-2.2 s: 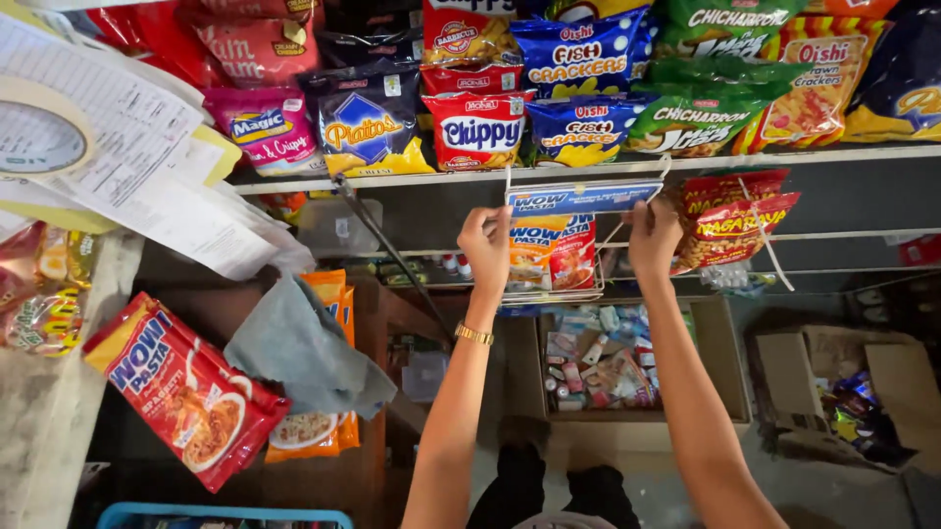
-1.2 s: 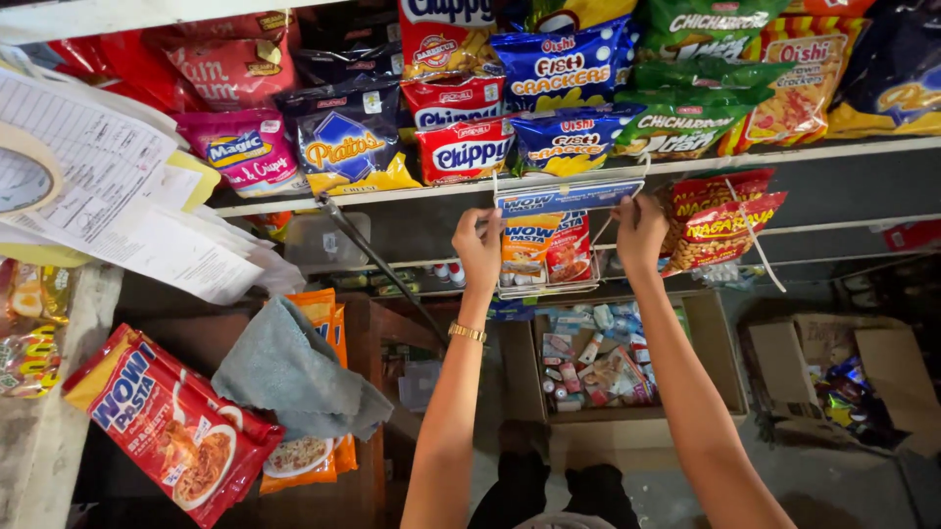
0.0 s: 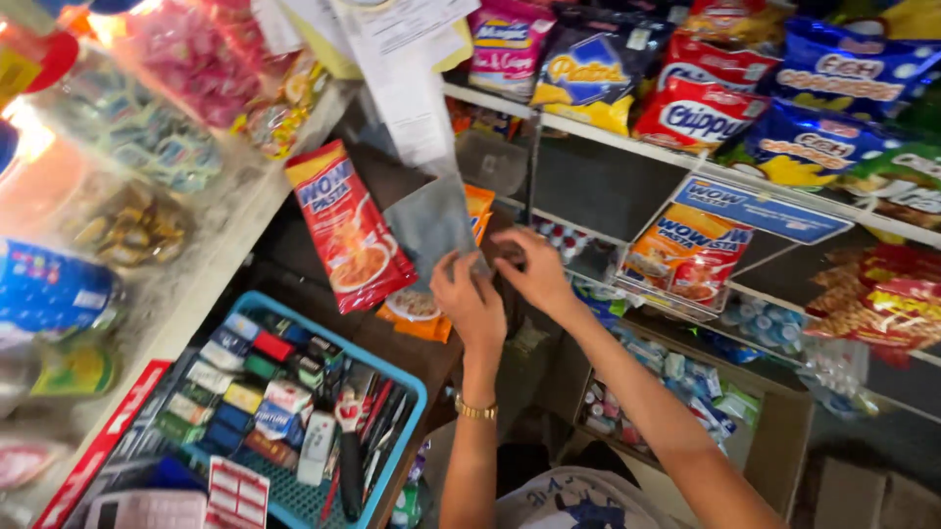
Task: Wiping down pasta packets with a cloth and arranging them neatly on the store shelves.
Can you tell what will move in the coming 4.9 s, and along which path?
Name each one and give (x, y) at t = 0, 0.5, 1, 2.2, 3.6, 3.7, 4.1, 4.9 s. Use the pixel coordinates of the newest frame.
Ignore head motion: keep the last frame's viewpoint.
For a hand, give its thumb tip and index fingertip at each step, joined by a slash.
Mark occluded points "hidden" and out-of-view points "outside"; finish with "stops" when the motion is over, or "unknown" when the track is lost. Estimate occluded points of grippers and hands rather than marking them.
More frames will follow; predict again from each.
light blue cloth: (435, 228) (430, 244) (425, 236) (674, 295) (773, 298) (845, 308) (664, 312) (739, 333)
red Wow Pasta spaghetti packet: (343, 225) (343, 225) (364, 227) (645, 266) (664, 395) (660, 381) (650, 315) (656, 285)
left hand: (476, 275)/(472, 253) (365, 282)/(331, 272) (389, 257)/(380, 259) (636, 325)/(642, 292) (664, 371)/(684, 361) (644, 351)/(665, 339) (627, 287)/(658, 274) (631, 266)/(684, 254)
right hand: (497, 262)/(496, 239) (453, 245)/(446, 218) (445, 219)/(449, 207) (639, 294)/(694, 243) (775, 303)/(852, 305) (870, 315)/(940, 329) (654, 334)/(704, 281) (717, 329)/(764, 297)

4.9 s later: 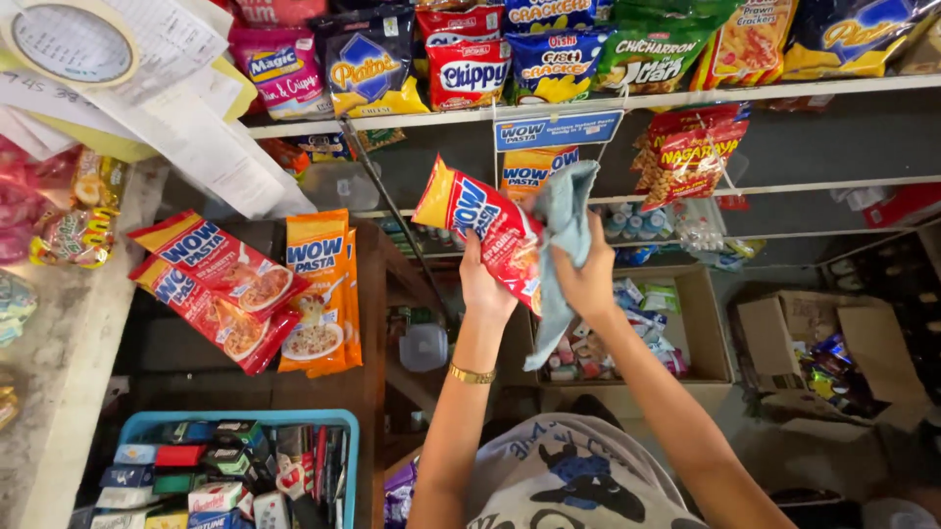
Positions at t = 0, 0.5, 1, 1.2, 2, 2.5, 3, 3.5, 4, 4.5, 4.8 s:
light blue cloth: (563, 242) (605, 221) (527, 221) (527, 226) (533, 208) (507, 294) (532, 212) (573, 280) (601, 256) (526, 293) (530, 247)
red Wow Pasta spaghetti packet: (485, 232) (491, 224) (523, 261) (515, 255) (520, 281) (487, 246) (523, 285) (547, 253) (531, 269) (513, 239) (537, 312)
left hand: (466, 226)/(501, 198) (482, 244)/(494, 223) (510, 269)/(534, 261) (504, 266)/(531, 259) (499, 283)/(525, 288) (467, 266)/(498, 254) (506, 287)/(531, 291) (530, 267)/(548, 246) (510, 263)/(521, 259) (514, 282)/(527, 256) (522, 286)/(539, 271)
right hand: (550, 247)/(572, 207) (601, 235)/(609, 222) (525, 234)/(533, 170) (529, 240)/(541, 175) (539, 240)/(548, 174) (532, 334)/(508, 289) (549, 239)/(551, 181) (559, 287)/(571, 255) (573, 260)/(584, 248) (501, 349)/(505, 276) (534, 259)/(532, 192)

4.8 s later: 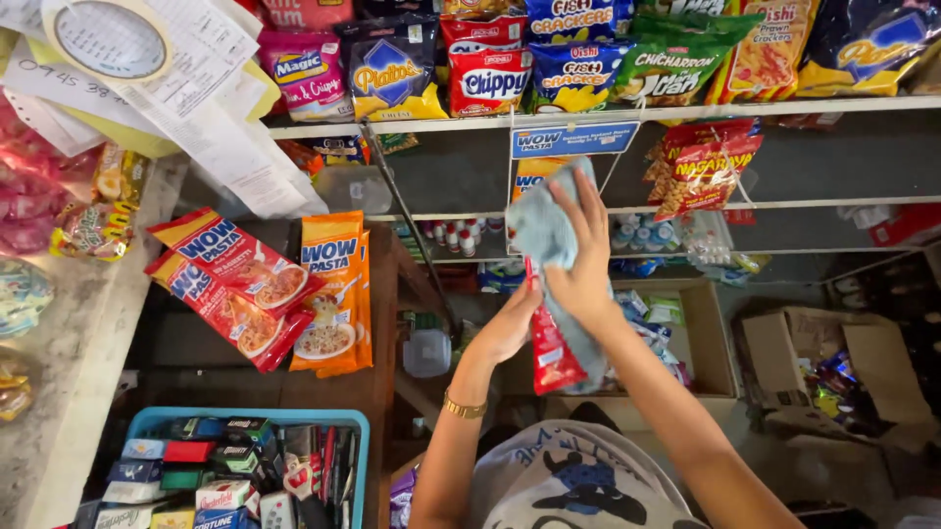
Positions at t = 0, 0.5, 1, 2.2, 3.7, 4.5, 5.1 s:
light blue cloth: (550, 242) (522, 288) (536, 223) (558, 269) (580, 252) (531, 308) (590, 259)
red Wow Pasta spaghetti packet: (550, 309) (480, 222) (538, 289) (509, 247) (538, 291) (474, 236) (554, 270)
left hand: (536, 282)/(552, 269) (459, 238)/(489, 219) (518, 272)/(540, 259) (521, 259)/(498, 222) (546, 303)/(530, 248) (459, 245)/(461, 218) (548, 291)/(535, 254)
right hand: (552, 254)/(554, 187) (526, 335)/(507, 292) (543, 235)/(527, 178) (541, 307)/(556, 259) (547, 285)/(595, 206) (545, 334)/(516, 301) (551, 262)/(576, 229)

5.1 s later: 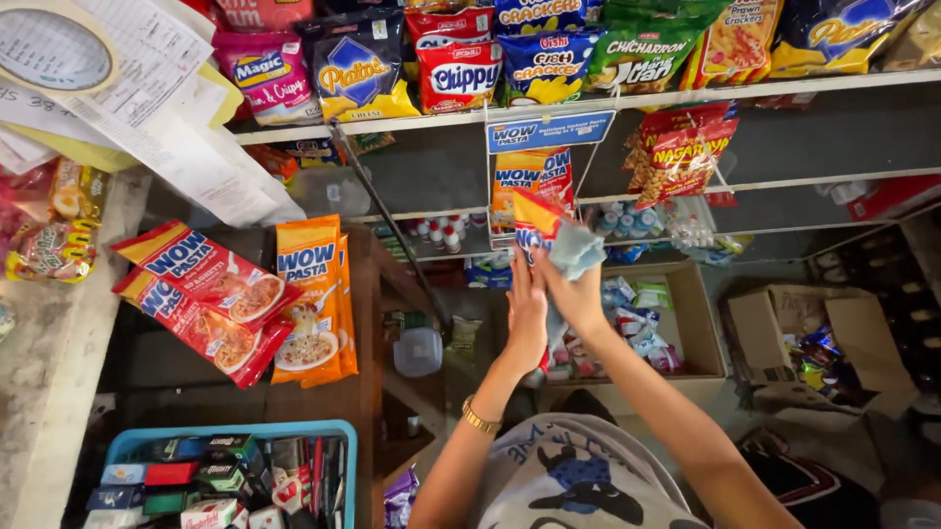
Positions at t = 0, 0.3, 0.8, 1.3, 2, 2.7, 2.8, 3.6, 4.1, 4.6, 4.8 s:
light blue cloth: (575, 253) (620, 236) (630, 214) (528, 298) (549, 305) (540, 299) (541, 276) (543, 288) (545, 232) (544, 301) (562, 230)
red Wow Pasta spaghetti packet: (540, 264) (549, 260) (525, 261) (491, 227) (492, 227) (528, 232) (537, 255) (540, 256) (536, 286) (521, 247) (547, 276)
left hand: (534, 286)/(521, 250) (522, 282)/(516, 271) (505, 266)/(517, 250) (465, 235)/(505, 226) (463, 221)/(500, 207) (499, 254)/(539, 248) (512, 267)/(544, 266) (506, 266)/(536, 260) (510, 269)/(543, 265) (492, 252)/(530, 242) (521, 267)/(551, 259)
right hand: (536, 257)/(560, 222) (574, 228)/(585, 210) (632, 208)/(663, 179) (529, 347)/(504, 302) (546, 341)/(515, 329) (525, 333)/(508, 288) (529, 285)/(525, 242) (546, 299)/(527, 264) (525, 261)/(532, 208) (541, 319)/(525, 284) (560, 245)/(555, 200)

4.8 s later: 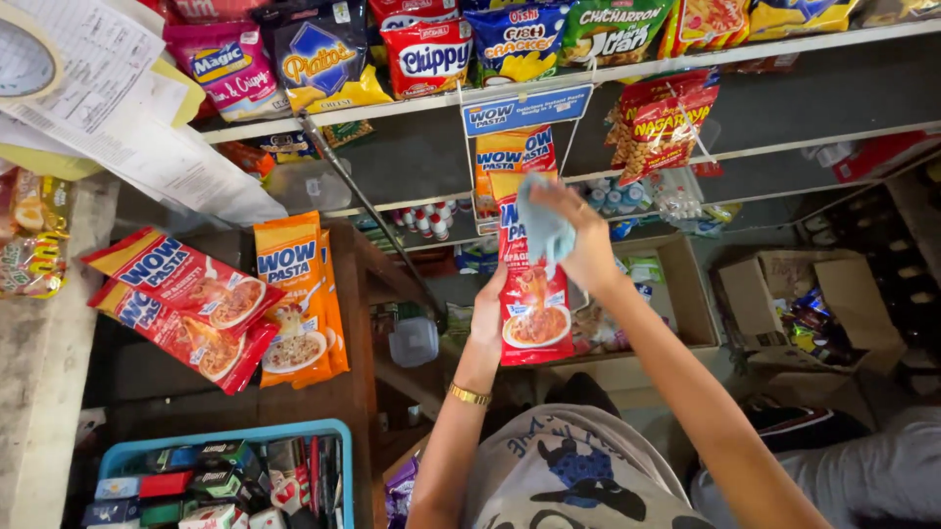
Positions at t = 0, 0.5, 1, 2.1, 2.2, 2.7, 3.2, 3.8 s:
light blue cloth: (544, 220) (541, 275) (605, 238) (544, 294) (549, 292) (538, 259) (587, 274) (580, 311)
red Wow Pasta spaghetti packet: (532, 267) (521, 242) (544, 257) (527, 212) (537, 221) (514, 226) (494, 231) (569, 238)
left hand: (505, 260)/(536, 250) (481, 246)/(512, 231) (529, 262)/(508, 241) (489, 232)/(503, 198) (502, 235)/(538, 228) (494, 246)/(502, 221) (489, 242)/(483, 215) (546, 297)/(562, 254)
right hand: (544, 236)/(536, 191) (523, 291)/(526, 254) (561, 238)/(571, 217) (539, 341)/(512, 294) (542, 321)/(522, 282) (524, 290)/(512, 242) (576, 279)/(570, 226) (558, 274)/(561, 255)

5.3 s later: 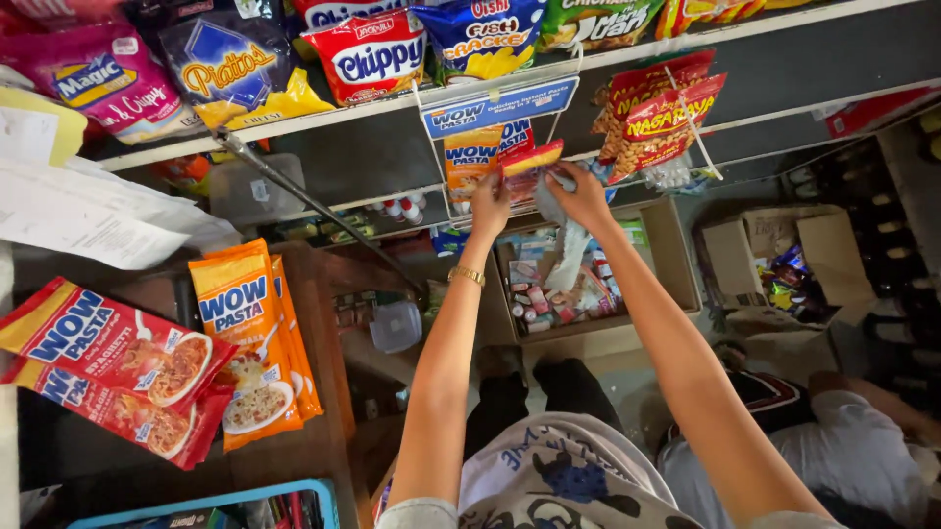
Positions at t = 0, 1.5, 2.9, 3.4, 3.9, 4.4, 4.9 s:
light blue cloth: (566, 228) (293, 309) (540, 301) (529, 224) (484, 339) (574, 315) (522, 321)
red Wow Pasta spaghetti packet: (115, 342) (115, 342) (487, 222) (508, 256) (437, 219) (473, 247) (529, 266)
left hand: (505, 182)/(503, 173) (155, 366)/(132, 355) (461, 267)/(478, 269) (478, 276)/(522, 268) (410, 253)/(438, 270) (432, 265)/(466, 241) (492, 294)/(511, 275)
right hand: (547, 177)/(556, 163) (251, 288)/(257, 258) (530, 261)/(520, 244) (516, 240)/(536, 189) (476, 410)/(445, 362) (571, 304)/(586, 268) (494, 360)/(477, 315)

